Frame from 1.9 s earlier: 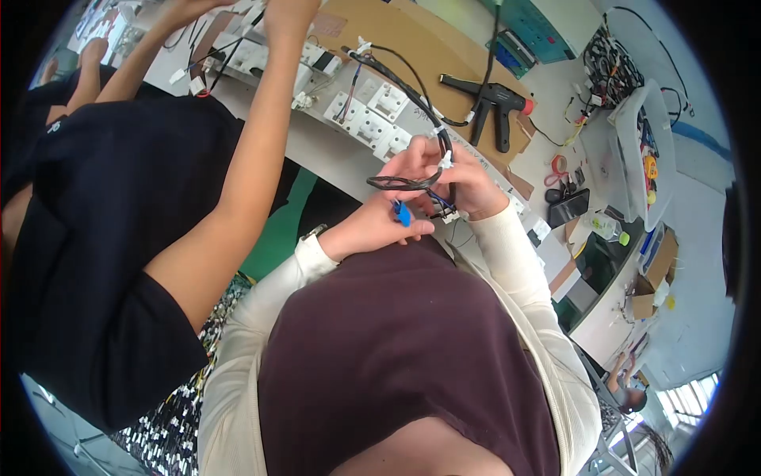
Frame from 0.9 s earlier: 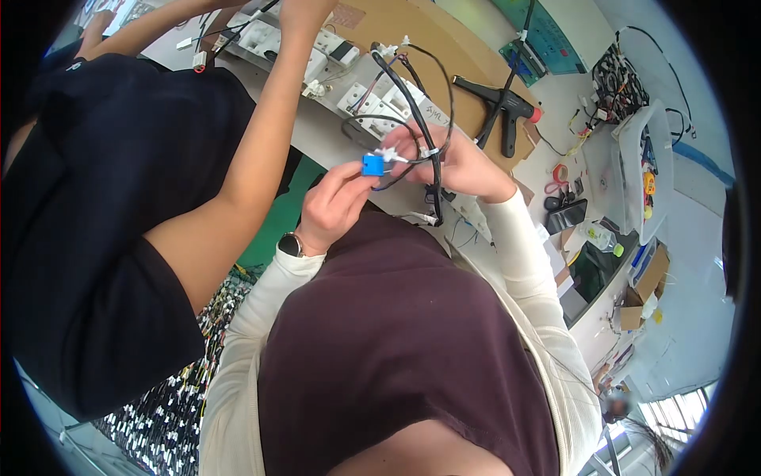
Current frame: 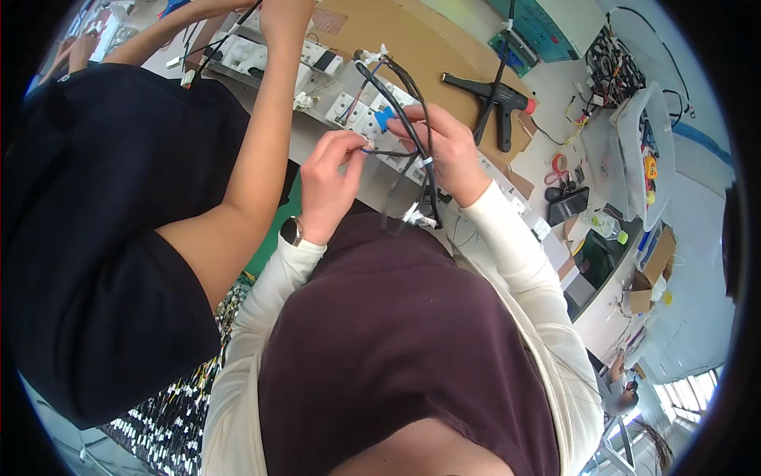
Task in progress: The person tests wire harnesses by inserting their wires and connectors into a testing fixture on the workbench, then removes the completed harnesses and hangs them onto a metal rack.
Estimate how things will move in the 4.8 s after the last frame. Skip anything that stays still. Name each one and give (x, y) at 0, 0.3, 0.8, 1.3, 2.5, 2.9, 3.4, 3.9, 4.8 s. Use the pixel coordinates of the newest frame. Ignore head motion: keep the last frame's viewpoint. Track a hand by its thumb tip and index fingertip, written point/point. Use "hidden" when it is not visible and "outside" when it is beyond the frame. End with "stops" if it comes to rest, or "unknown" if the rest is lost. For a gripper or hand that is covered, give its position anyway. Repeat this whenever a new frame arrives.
black and white branched wire harness: (415, 133) (414, 135) (414, 135) (418, 133) (482, 172) (464, 140) (472, 132) (488, 137) (496, 149)
left hand: (361, 152)/(364, 145) (361, 148)/(360, 140) (368, 147)/(353, 144) (409, 228)/(408, 228) (363, 233)/(364, 230) (341, 246)/(344, 246) unknown
right hand: (408, 142)/(394, 121) (403, 134)/(394, 119) (397, 119)/(395, 109) (394, 109)/(415, 90) (443, 206)/(435, 186) (412, 187)/(421, 182) (424, 181)/(428, 171) (434, 207)/(431, 201) (418, 182)/(436, 163)

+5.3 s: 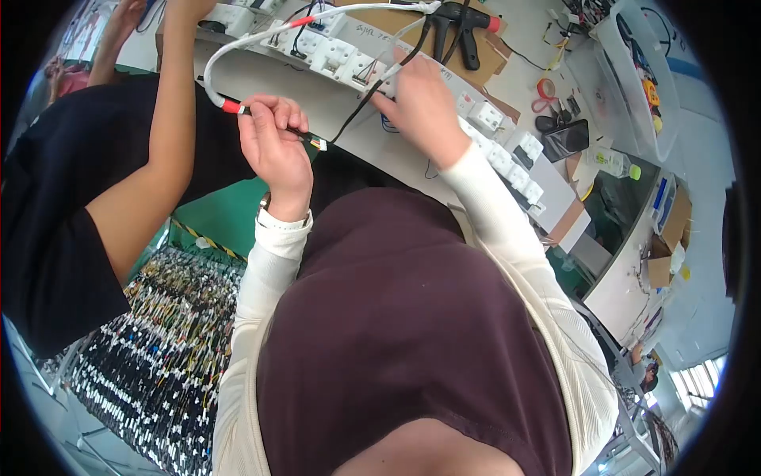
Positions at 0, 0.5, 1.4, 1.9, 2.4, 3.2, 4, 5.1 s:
black and white branched wire harness: (419, 14) (408, 36) (310, 86) (290, 62) (265, 125) (262, 125) (289, 146) (341, 60)
left hand: (254, 103)/(278, 101) (392, 160)/(408, 141) (409, 134)/(431, 134) (396, 124)/(412, 123) (383, 156)/(380, 149) (382, 164)/(382, 153) (347, 161)/(333, 150) (265, 167)/(274, 199)
right hand: (373, 90)/(395, 59) (400, 166)/(402, 153) (450, 168)/(448, 161) (426, 143)/(427, 137) (426, 127)/(424, 119) (430, 99)/(449, 85) (460, 135)/(457, 127) (452, 136)/(466, 114)

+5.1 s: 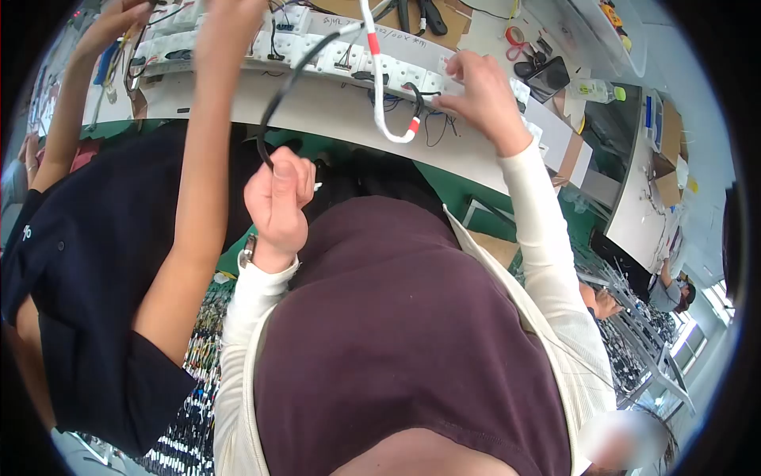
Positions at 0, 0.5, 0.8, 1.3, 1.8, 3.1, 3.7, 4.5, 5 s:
black and white branched wire harness: (327, 42) (337, 49) (328, 44) (384, 13) outside outside (389, 35) (432, 41) (433, 11)
left hand: (279, 158)/(293, 191) (246, 14)/(272, 61) (239, 92)/(268, 74) (288, 126)/(314, 139) (355, 145)/(349, 125) (300, 55)/(301, 71) (363, 150)/(376, 141) (443, 194)/(460, 174) (495, 105)/(497, 98)
right hand: (443, 97)/(451, 73) (360, 180)/(364, 143) (325, 146)/(318, 140) (314, 150)/(298, 136) (296, 72)/(321, 59) (315, 45)/(317, 38) (465, 119)/(457, 157) (443, 198)/(444, 187) (510, 117)/(511, 109)

